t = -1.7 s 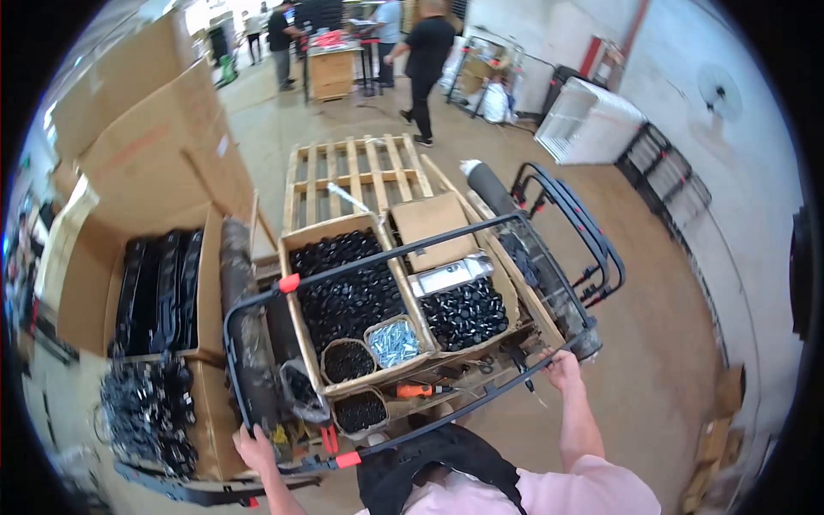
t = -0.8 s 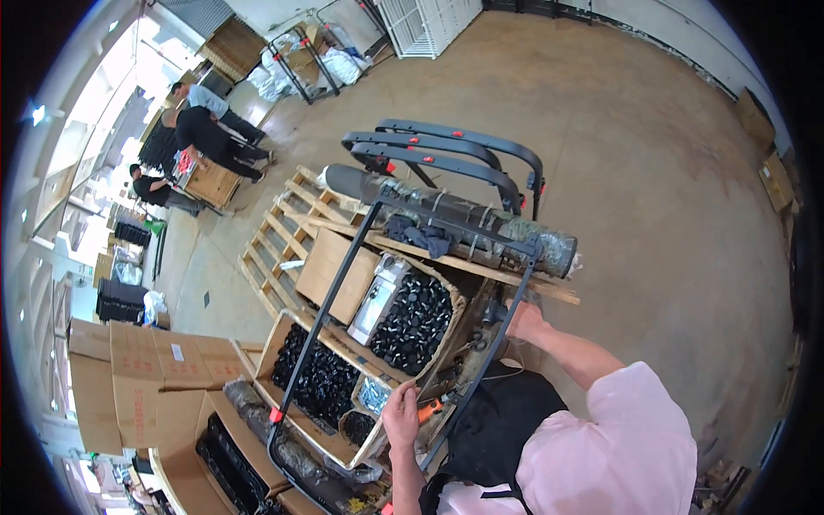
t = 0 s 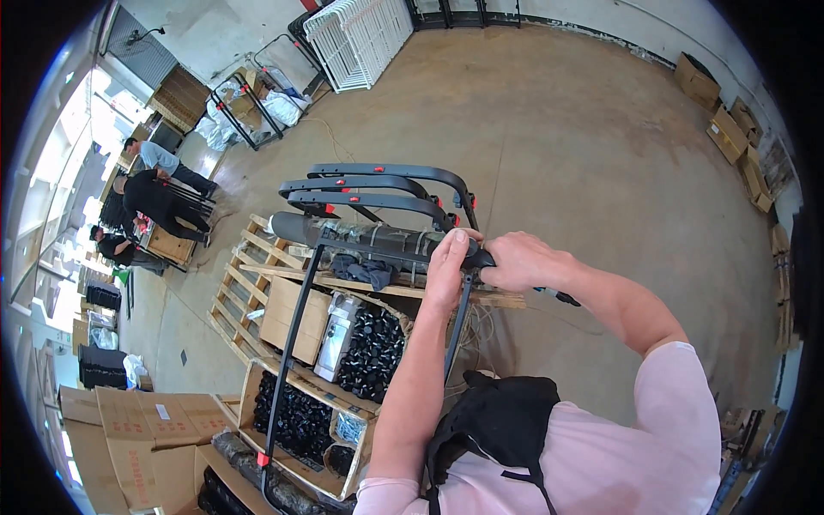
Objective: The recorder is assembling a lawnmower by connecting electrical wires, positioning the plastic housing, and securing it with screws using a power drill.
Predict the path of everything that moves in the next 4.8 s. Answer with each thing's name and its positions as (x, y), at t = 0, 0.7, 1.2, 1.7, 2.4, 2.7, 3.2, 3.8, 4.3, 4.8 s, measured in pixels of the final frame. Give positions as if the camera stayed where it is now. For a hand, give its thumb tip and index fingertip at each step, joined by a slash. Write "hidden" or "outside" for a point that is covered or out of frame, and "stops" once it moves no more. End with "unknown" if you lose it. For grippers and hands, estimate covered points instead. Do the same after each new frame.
black pneumatic drill with air hose: (480, 260) (471, 260) (472, 262) (474, 257) (418, 242) (316, 227) (294, 220) (296, 223) (298, 225) (278, 228)
left hand: (465, 234)/(481, 239) (458, 234)/(469, 239) (458, 239)/(471, 245) (462, 233)/(476, 240) (406, 217)/(421, 225) (296, 213)/(311, 215) unknown
right hand: (494, 275)/(506, 272) (483, 269)/(499, 276) (481, 275)/(499, 279) (488, 278)/(497, 276) (428, 263)/(439, 247) (318, 242)/(332, 234) (296, 228)/(306, 224) (301, 229)/(309, 228) (305, 236)/(314, 236) (285, 241)/(290, 237)

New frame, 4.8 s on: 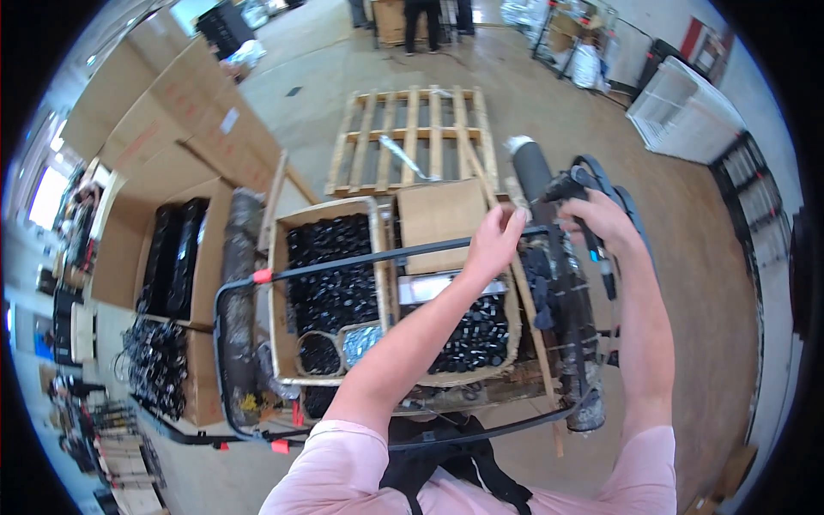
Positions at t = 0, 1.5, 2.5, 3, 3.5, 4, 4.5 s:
black pneumatic drill with air hose: (566, 192) (285, 343) (291, 329) (289, 328) (286, 327) (289, 338) (297, 336)
left hand: (520, 213)/(514, 216) (275, 321)/(284, 329) (282, 310)/(283, 316) (282, 307)/(280, 312) (282, 312)/(277, 316) (285, 323)/(283, 328) (291, 323)/(283, 325)
right hand: (562, 214)/(562, 211) (288, 360)/(288, 330) (289, 352)/(291, 310) (290, 348)/(285, 323) (291, 352)/(287, 327) (294, 363)/(289, 336) (303, 360)/(301, 325)

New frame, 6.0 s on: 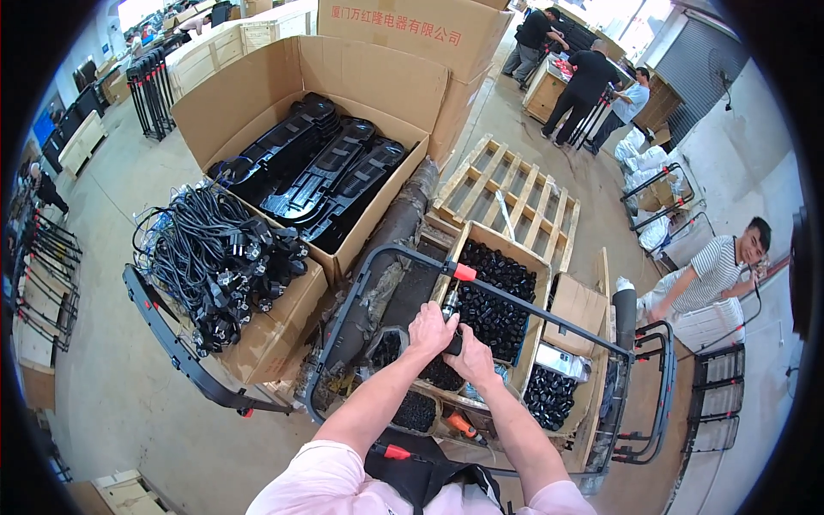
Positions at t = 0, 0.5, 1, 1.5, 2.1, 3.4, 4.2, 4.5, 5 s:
black pneumatic drill with air hose: (452, 333) (456, 330) (454, 329) (453, 333) (448, 350) (373, 480) (371, 475) stops
left hand: (457, 317)/(436, 312) (460, 312)/(438, 306) (460, 312)/(439, 304) (459, 317)/(437, 308) (457, 337)/(432, 330) (377, 469)/(371, 470) (378, 468)/(367, 464) (377, 468)/(369, 462) (377, 464)/(365, 454)
right hand: (446, 357)/(463, 325) (448, 350)/(466, 318) (448, 352)/(456, 327) (446, 356)/(454, 332) (441, 378)/(456, 349) (381, 502)/(384, 476) (368, 498)/(383, 470) (369, 496)/(386, 468) (371, 495)/(377, 475)

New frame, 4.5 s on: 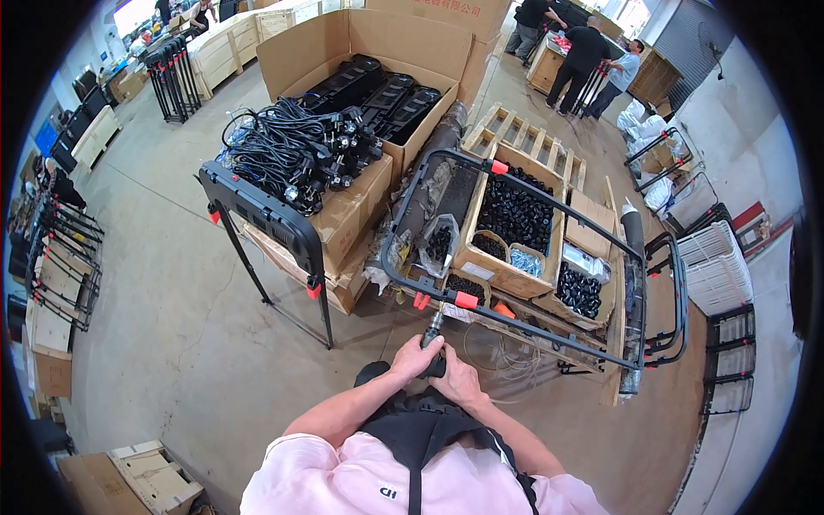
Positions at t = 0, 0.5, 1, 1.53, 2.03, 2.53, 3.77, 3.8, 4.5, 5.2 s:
black pneumatic drill with air hose: (434, 355) (434, 349) (430, 354) (429, 363) (439, 362) (442, 361) (441, 357) (441, 357) (429, 385) (555, 374)
left hand: (440, 339)/(428, 345) (440, 335)/(424, 338) (437, 341)/(421, 343) (437, 352)/(424, 358) (448, 353)/(434, 359) (449, 349)/(436, 356) (446, 345)/(433, 348) (447, 345)/(433, 349) (432, 376)/(420, 376) (524, 354)/(515, 356)
right hand: (431, 379)/(447, 344) (433, 376)/(440, 351) (430, 382)/(436, 358) (430, 394)/(437, 368) (437, 392)/(450, 360) (443, 387)/(456, 356) (444, 384)/(450, 359) (445, 385)/(450, 360) (439, 407)/(444, 388) (550, 380)/(563, 380)

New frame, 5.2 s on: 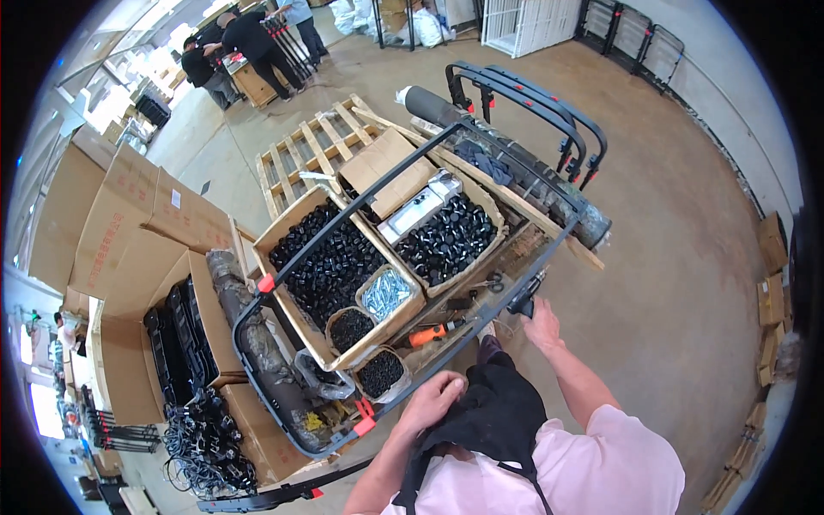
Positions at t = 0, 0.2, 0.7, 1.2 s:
black pneumatic drill with air hose: (524, 300) (514, 271) (513, 274) (519, 236)
left hand: (459, 382)/(459, 381) (449, 305)/(447, 304) (415, 275)/(408, 276) (422, 263)/(411, 252)
right hand: (523, 320)/(535, 300) (518, 285)/(527, 263) (523, 285)/(526, 263) (475, 254)/(477, 255)

